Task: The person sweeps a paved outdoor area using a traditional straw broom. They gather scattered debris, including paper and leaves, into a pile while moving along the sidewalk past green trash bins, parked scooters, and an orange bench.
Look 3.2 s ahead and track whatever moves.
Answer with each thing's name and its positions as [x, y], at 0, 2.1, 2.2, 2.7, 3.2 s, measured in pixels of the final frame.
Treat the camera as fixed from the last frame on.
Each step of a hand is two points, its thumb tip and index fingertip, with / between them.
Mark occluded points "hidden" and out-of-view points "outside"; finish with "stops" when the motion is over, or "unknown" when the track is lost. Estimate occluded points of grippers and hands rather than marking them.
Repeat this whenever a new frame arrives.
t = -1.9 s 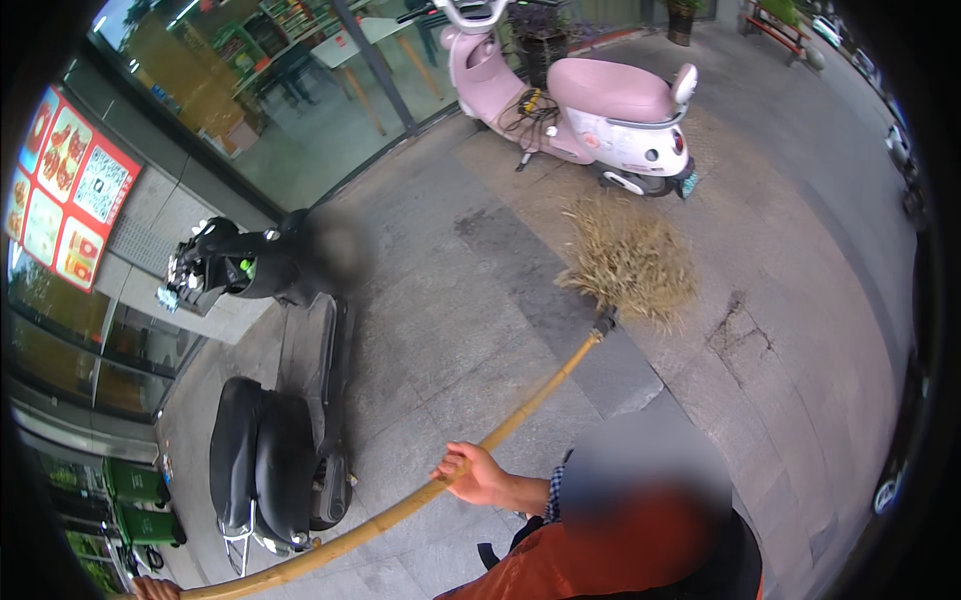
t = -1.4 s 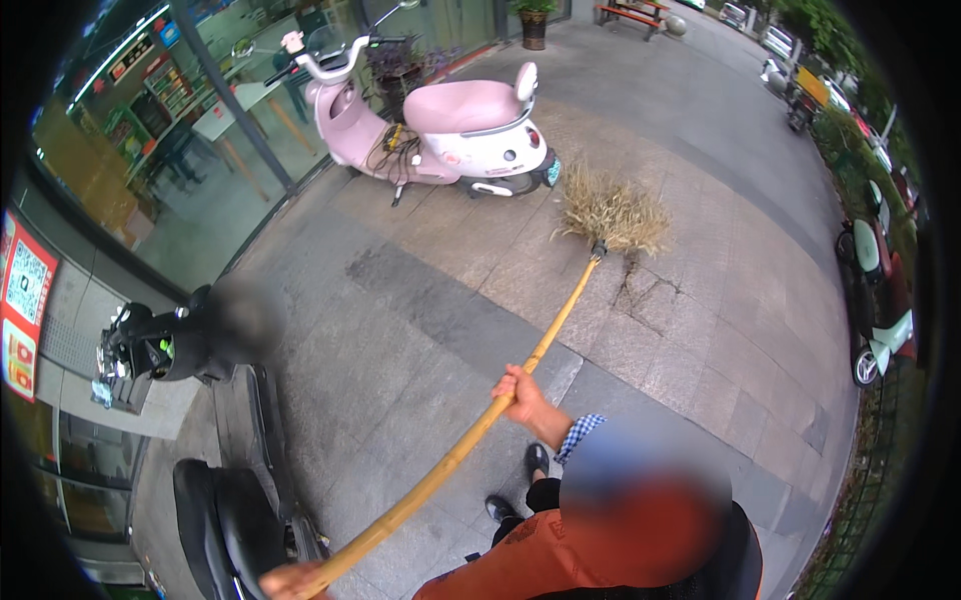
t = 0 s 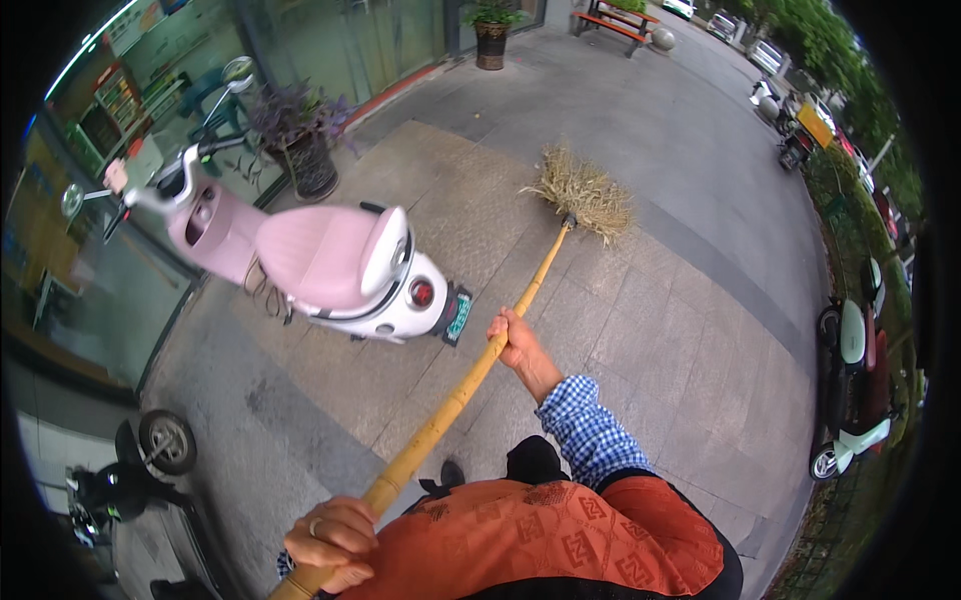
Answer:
straw broom with bamboo handle: [538, 280] [574, 36] [575, 32] [582, 21] [560, 28]
left hand: [377, 579]/[345, 565] outside outside outside outside
right hand: [501, 311]/[503, 318] [528, 73]/[530, 72] [537, 70]/[539, 69] [560, 54]/[560, 55] [534, 49]/[540, 50]

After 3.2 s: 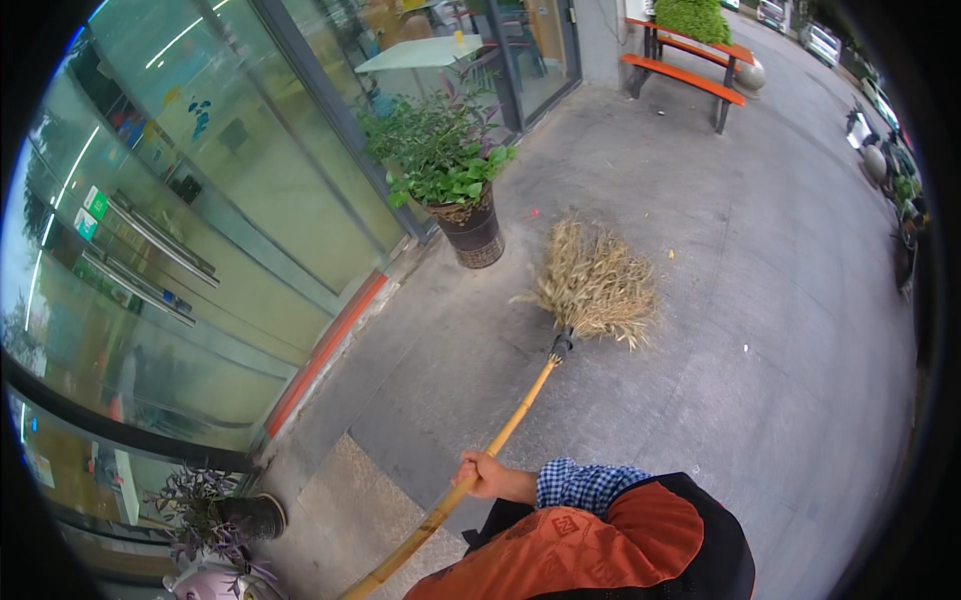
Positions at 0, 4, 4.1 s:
straw broom with bamboo handle: [541, 381] [631, 76] [631, 58]
right hand: [465, 455]/[477, 463] [592, 93]/[593, 92] [598, 98]/[597, 98]

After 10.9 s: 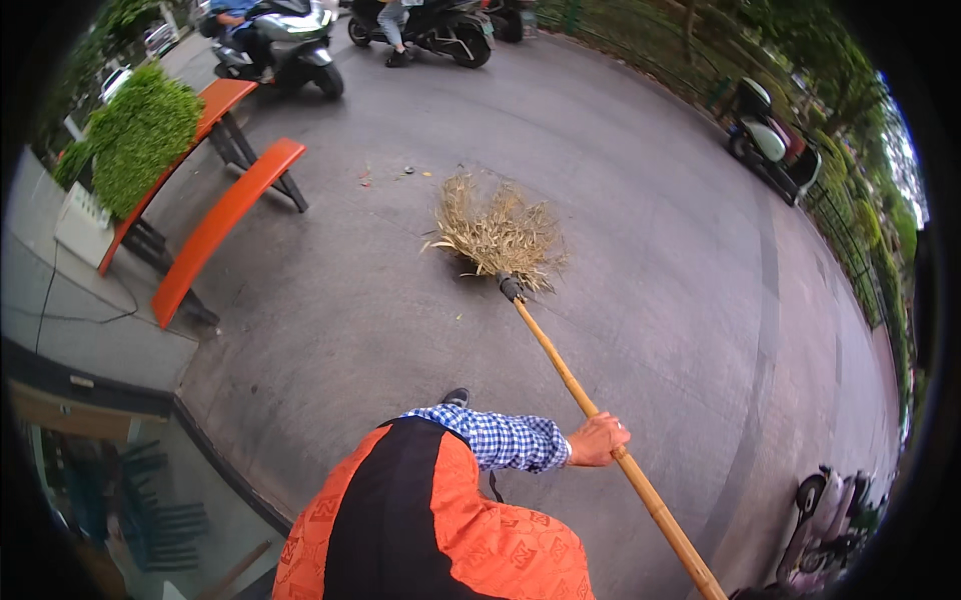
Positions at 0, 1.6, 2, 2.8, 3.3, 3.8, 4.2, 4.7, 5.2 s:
straw broom with bamboo handle: [547, 345] [417, 206] [380, 125] [359, 63] [367, 36] [413, 39] [456, 26] [578, 41] [624, 66]
left hand: [617, 450]/[613, 447] [501, 286]/[499, 281] [471, 193]/[465, 182] [423, 91]/[421, 85] [421, 56]/[416, 56] [434, 86]/[428, 85] [469, 78]/[460, 77] [606, 66]/[600, 66] [652, 92]/[651, 92]
right hand: outside [751, 415]/[726, 437] [594, 151]/[590, 168] [467, 37]/[473, 42] outside [527, 33]/[516, 40] [653, 53]/[639, 56] [730, 23]/[718, 28] [787, 79]/[782, 80]

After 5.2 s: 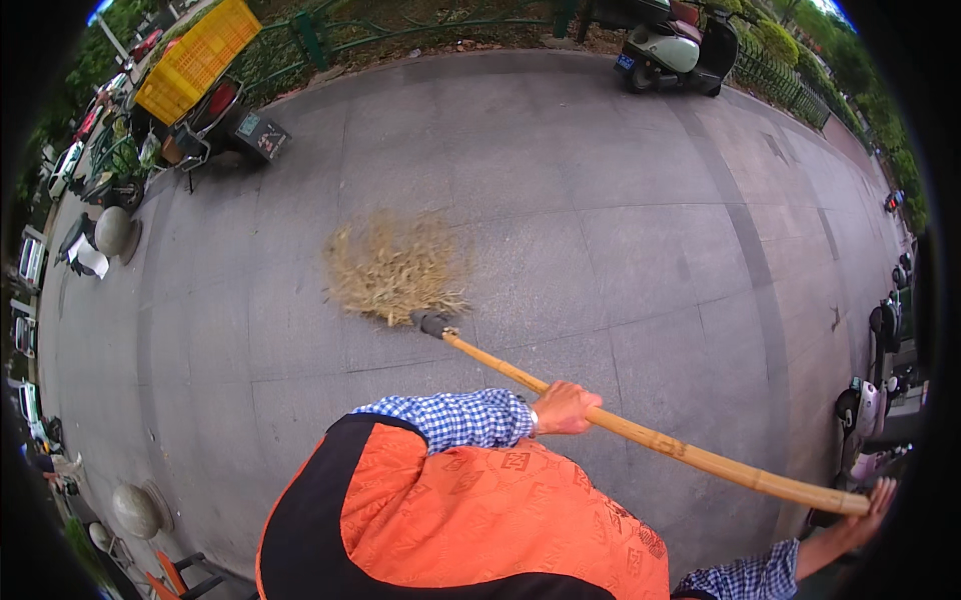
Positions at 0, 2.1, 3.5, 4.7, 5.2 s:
straw broom with bamboo handle: [493, 361] [583, 41] [425, 48] [289, 109] [156, 190]
left hand: [589, 414]/[584, 412] [654, 65]/[651, 64] [472, 40]/[466, 37] outside [225, 97]/[234, 108]

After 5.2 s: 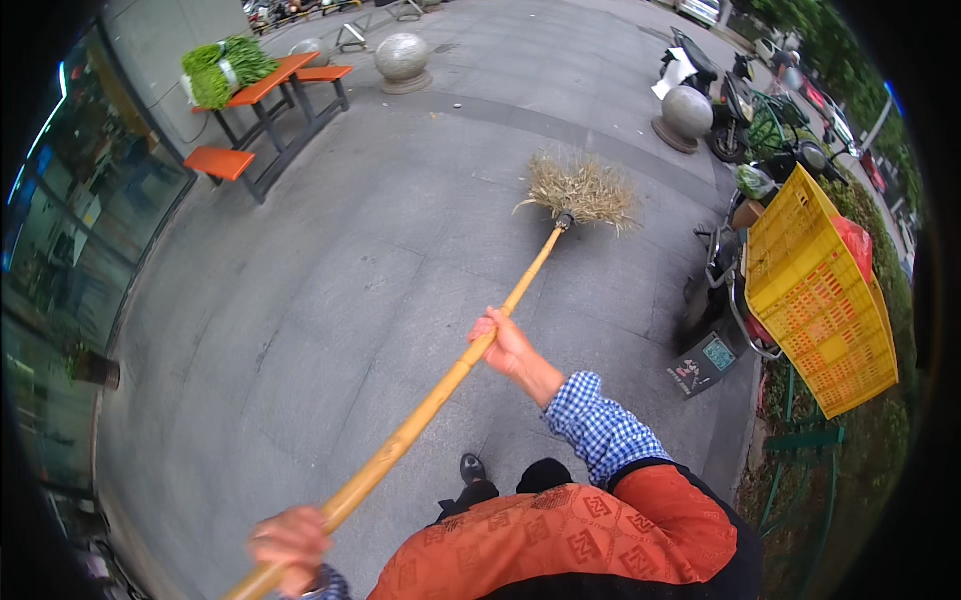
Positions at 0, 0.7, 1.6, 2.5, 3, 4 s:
straw broom with bamboo handle: [526, 280] [631, 114] [627, 83] [578, 92] [585, 133] [571, 154]
left hand: [301, 576]/[305, 567] [577, 147]/[561, 168] [531, 18]/[532, 36] [760, 128]/[734, 135] [683, 108]/[685, 119] unknown
right hand: [488, 310]/[491, 322] [584, 161]/[590, 169] [601, 138]/[608, 140] [559, 126]/[572, 128] [570, 190]/[576, 192] [569, 166]/[579, 162]

